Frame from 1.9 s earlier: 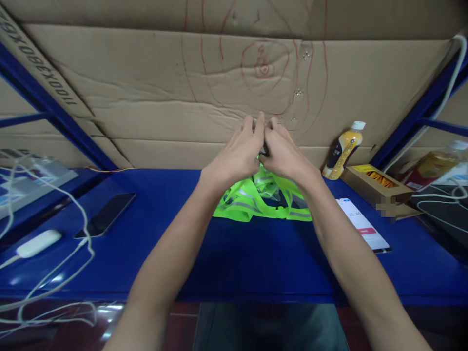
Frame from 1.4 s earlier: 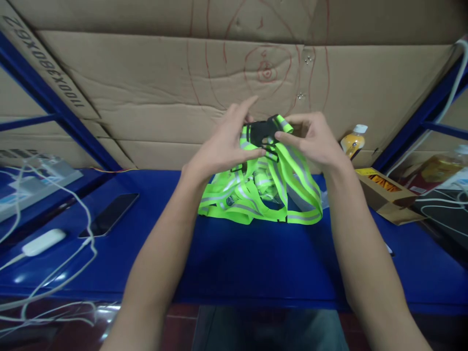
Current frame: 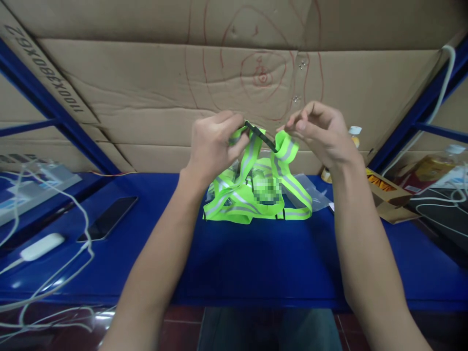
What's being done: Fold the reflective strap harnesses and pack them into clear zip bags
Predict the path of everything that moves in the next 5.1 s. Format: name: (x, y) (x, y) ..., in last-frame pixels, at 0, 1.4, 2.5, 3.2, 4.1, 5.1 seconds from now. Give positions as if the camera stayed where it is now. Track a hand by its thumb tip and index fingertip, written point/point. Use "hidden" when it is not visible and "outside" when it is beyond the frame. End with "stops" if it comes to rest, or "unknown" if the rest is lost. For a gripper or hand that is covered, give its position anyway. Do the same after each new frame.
neon green reflective strap harness: (257, 180) (262, 181) (265, 187) (258, 185) (262, 162) (258, 165)
left hand: (247, 133)/(242, 140) (264, 154)/(255, 152) (259, 155)/(258, 153) (268, 153)/(259, 150) (268, 146)/(246, 150) unknown

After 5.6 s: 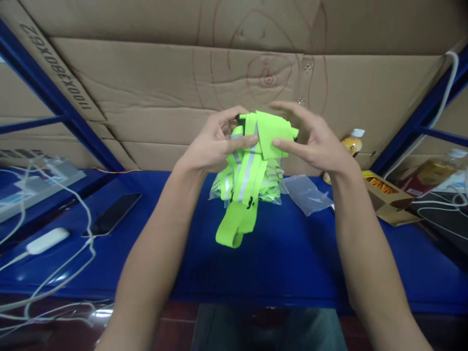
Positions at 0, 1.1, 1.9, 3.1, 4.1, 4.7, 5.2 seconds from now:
neon green reflective strap harness: (254, 164) (274, 155) (266, 153) (262, 148) (271, 205) (261, 217) (267, 211)
left hand: (272, 142)/(259, 130) (276, 146)/(271, 131) (268, 158)/(266, 145) (265, 118)/(271, 139) (274, 211)/(276, 192) (274, 217)/(265, 216) (269, 221)/(262, 205)
right hand: (268, 151)/(258, 122) (274, 158)/(277, 149) (277, 159)/(268, 132) (267, 148)/(262, 132) (265, 223)/(268, 209) (254, 234)/(253, 203) (263, 194)/(265, 195)

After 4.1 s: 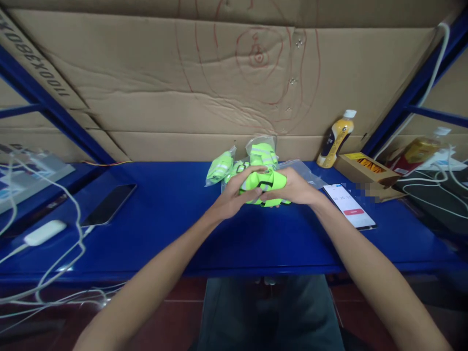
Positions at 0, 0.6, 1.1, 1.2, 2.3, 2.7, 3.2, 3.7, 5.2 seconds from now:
neon green reflective strap harness: (265, 184) (256, 198) (262, 192) (263, 194) (258, 200) (256, 193) (264, 204) (266, 192) (296, 170)
clear zip bag: (303, 173) (303, 173) (303, 173) (303, 173) (303, 173) (303, 173) (303, 173) (303, 173) (269, 188)
left hand: (268, 189)/(269, 173) (268, 197)/(261, 198) (265, 202)/(257, 188) (266, 201)/(259, 189) (246, 172)/(253, 178) (247, 171)/(253, 178) (268, 187)/(279, 186) (261, 163)/(277, 156) (261, 180)/(257, 177)
right hand: (259, 200)/(262, 189) (250, 213)/(249, 186) (257, 176)/(260, 178) (257, 178)/(257, 182) (248, 193)/(250, 186) (252, 185)/(252, 173) (255, 194)/(256, 188) (262, 182)/(262, 174) (295, 164)/(297, 159)

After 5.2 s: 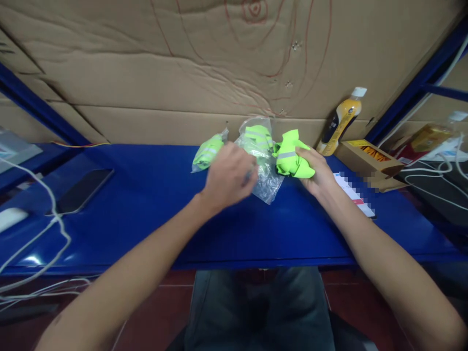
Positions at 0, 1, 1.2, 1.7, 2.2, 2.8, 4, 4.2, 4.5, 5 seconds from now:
neon green reflective strap harness: (293, 157) (282, 172) (281, 171) (279, 171) (278, 173) (270, 180) (261, 175) (261, 178) (256, 170) (255, 167)
clear zip bag: (262, 175) (223, 142) (221, 149) (224, 158) (226, 167) (216, 179) (216, 176) (215, 179) (219, 167) (244, 164)
left hand: (254, 166)/(250, 163) (257, 165)/(257, 171) (257, 165)/(257, 171) (260, 176)/(261, 179) (258, 186)/(266, 154) (275, 206)/(265, 156) (257, 188)/(252, 159) (259, 190)/(258, 162) (261, 184)/(257, 147) (256, 190)/(256, 151)
right hand: (294, 148)/(295, 144) (275, 166)/(281, 155) (275, 164)/(280, 156) (273, 163)/(281, 156) (271, 166)/(276, 157) (264, 169)/(267, 165) (255, 181)/(263, 178) (252, 185)/(260, 186) (252, 185)/(259, 163) (258, 175)/(269, 162)

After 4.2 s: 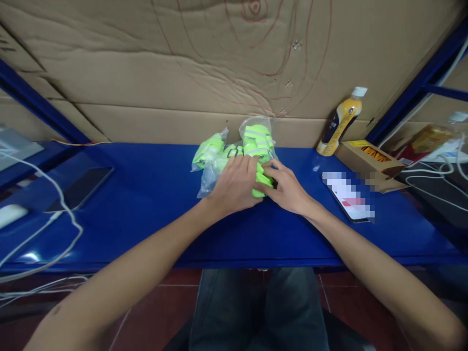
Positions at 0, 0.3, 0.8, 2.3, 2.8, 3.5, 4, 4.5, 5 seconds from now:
neon green reflective strap harness: (261, 177) (256, 170) (255, 167) (250, 194) (254, 187) (258, 186) (256, 184) (258, 192) (256, 191)
clear zip bag: (214, 177) (219, 166) (244, 163) (252, 188) (254, 184) (258, 181) (256, 178) (255, 187) (253, 187)
left hand: (259, 189)/(258, 162) (261, 183)/(258, 146) (256, 189)/(256, 150) (251, 163)/(268, 150) (265, 158)/(261, 159) (249, 144)/(254, 165) (255, 144)/(257, 153) (267, 156)/(260, 159) (265, 152)/(260, 162)
right hand: (252, 184)/(260, 186) (252, 184)/(259, 162) (257, 174)/(269, 162) (269, 164)/(270, 175) (261, 170)/(267, 170) (279, 151)/(278, 155) (278, 150)/(277, 159) (265, 160)/(267, 165) (261, 162)/(266, 165)

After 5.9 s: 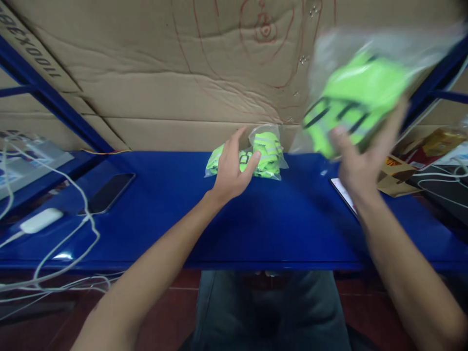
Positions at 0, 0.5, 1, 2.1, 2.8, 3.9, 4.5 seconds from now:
neon green reflective strap harness: (290, 163) (296, 154) (291, 163) (303, 161) hidden (307, 165) (307, 168)
clear zip bag: (290, 163) (297, 154) (291, 163) (303, 161) hidden (307, 165) (307, 168)
bagged green harness: (215, 161) (215, 161) (221, 155) (218, 159) (208, 159) (202, 160) (202, 160)
bagged green harness with black buckle: (245, 162) (245, 162) (242, 162) (243, 165) (234, 163) (224, 166) (226, 165)
bagged green harness: (266, 145) (266, 145) (266, 145) (268, 152) (282, 151) (273, 158) (275, 158)
bagged green harness: (268, 171) (268, 171) (268, 171) (268, 171) (262, 164) (252, 158) (252, 158)
left hand: (263, 155)/(252, 132) (268, 176)/(258, 152) (251, 166)/(240, 151) (250, 173)/(244, 156) (242, 170)/(236, 154) (254, 173)/(252, 160) (259, 179)/(262, 163)

